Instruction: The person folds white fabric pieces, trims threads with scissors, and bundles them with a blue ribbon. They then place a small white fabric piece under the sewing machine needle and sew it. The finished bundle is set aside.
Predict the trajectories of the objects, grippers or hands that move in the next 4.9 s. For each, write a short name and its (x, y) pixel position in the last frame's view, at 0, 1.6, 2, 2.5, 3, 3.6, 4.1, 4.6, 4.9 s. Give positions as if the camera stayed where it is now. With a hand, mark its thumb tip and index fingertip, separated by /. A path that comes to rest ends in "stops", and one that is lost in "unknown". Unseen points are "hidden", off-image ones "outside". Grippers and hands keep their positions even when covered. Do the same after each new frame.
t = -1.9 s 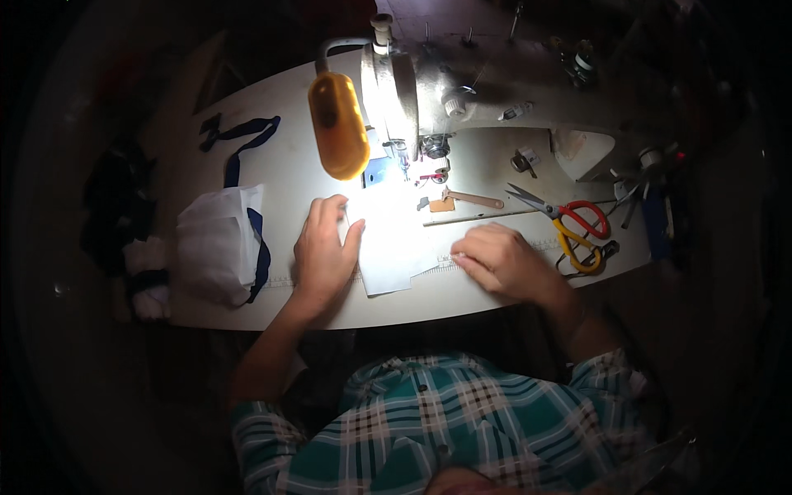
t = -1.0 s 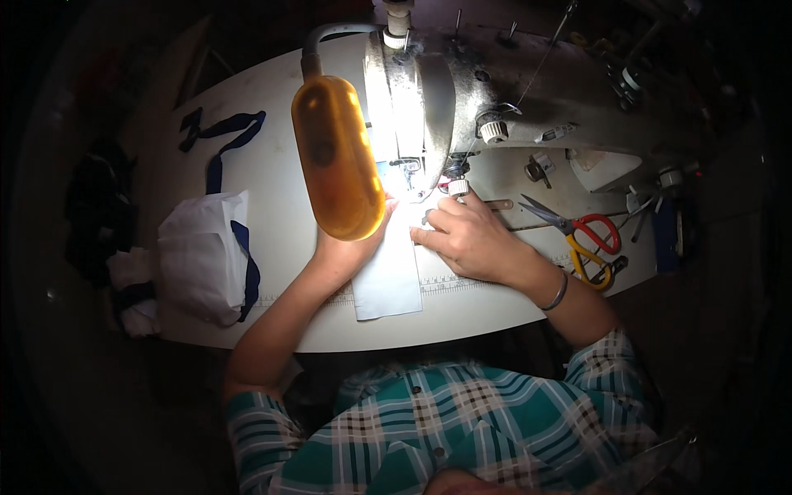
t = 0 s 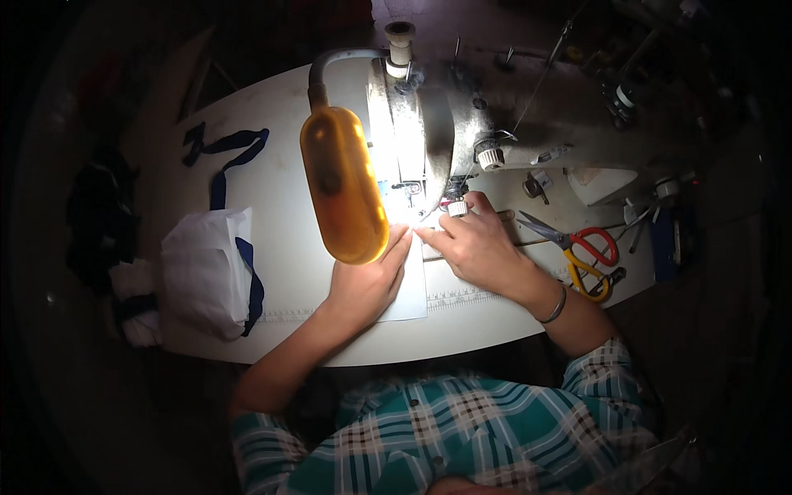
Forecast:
white fabric piece: (398, 266) (393, 245) (389, 240) (395, 241) (397, 242) (393, 239) (386, 229) (389, 209) (393, 199)
thin flat metal strip: (502, 215) (473, 225) hidden hidden hidden hidden hidden hidden hidden
left hand: (401, 254)/(406, 235) (411, 291)/(407, 282) (405, 285)/(402, 281) (409, 290)/(414, 284) (413, 301)/(419, 291) (405, 292)/(414, 278) (402, 269)/(411, 254) (401, 248)/(407, 234) (401, 236)/(404, 220)
right hand: (444, 238)/(421, 229) (481, 224)/(474, 214) (478, 214)/(472, 208) (437, 298)/(426, 291) (457, 277)/(440, 270) (446, 264)/(424, 253) (444, 257)/(424, 250) (445, 237)/(420, 230) (444, 229)/(415, 219)

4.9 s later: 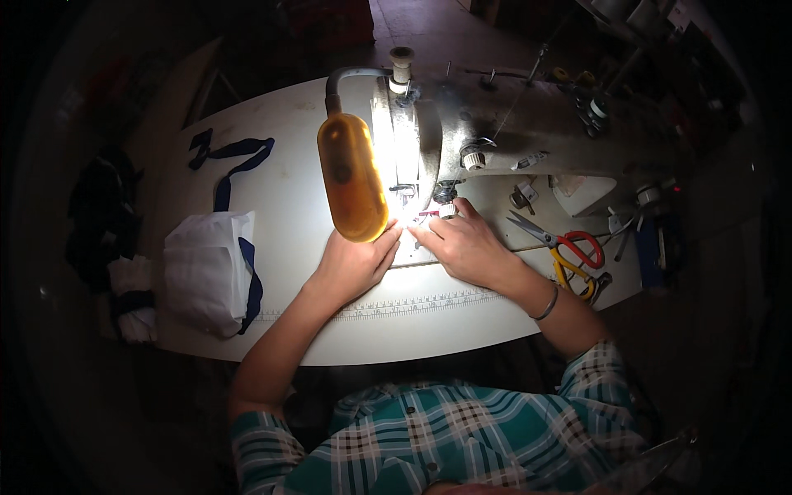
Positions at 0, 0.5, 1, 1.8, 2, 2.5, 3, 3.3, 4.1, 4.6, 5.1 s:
white fabric piece: (389, 208) (389, 191) (357, 174) (356, 130) (357, 118) stops
white fabric piece: hidden hidden hidden hidden hidden (204, 272) (222, 280) (378, 294) (372, 286) (374, 285) (378, 281)
left hand: (395, 243)/(399, 228) (388, 233)/(391, 217) (389, 214)/(398, 200) (362, 205)/(361, 168) (189, 265)/(177, 252) (206, 287)/(198, 280) (225, 285)/(215, 283) (345, 274)/(339, 265) (376, 258)/(368, 249) (383, 257)/(378, 252) (393, 237)/(387, 232)
right hand: (436, 237)/(409, 228) (435, 238)/(412, 225) (442, 240)/(421, 230) (444, 240)/(429, 231) (442, 242)/(426, 230) (442, 240)/(426, 230) (440, 245)/(421, 236) (441, 243)/(429, 234) (425, 269)/(408, 264) stops

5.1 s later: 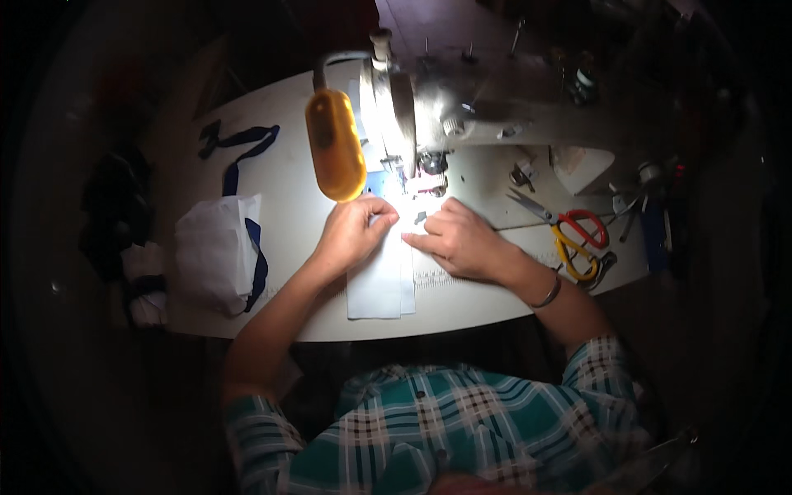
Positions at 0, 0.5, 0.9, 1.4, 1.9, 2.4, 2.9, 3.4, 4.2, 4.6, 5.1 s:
white fabric piece: (380, 262) (383, 262) (384, 262) (384, 262) (395, 246) (399, 242) (398, 242) (384, 226) stops
left hand: (394, 219)/(389, 215) (403, 217)/(394, 216) (407, 216)/(394, 215) (395, 222)/(390, 211) (394, 233)/(402, 213) (396, 229)/(402, 209) (397, 232)/(404, 220) (409, 280)/(408, 268) (403, 274)/(406, 268) stops
right hand: (426, 247)/(409, 241) (428, 249)/(417, 246) (430, 250)/(414, 243) (434, 239)/(412, 231) (435, 219)/(413, 209) (431, 218)/(413, 206) (438, 220)/(418, 211) (442, 223)/(423, 217) stops

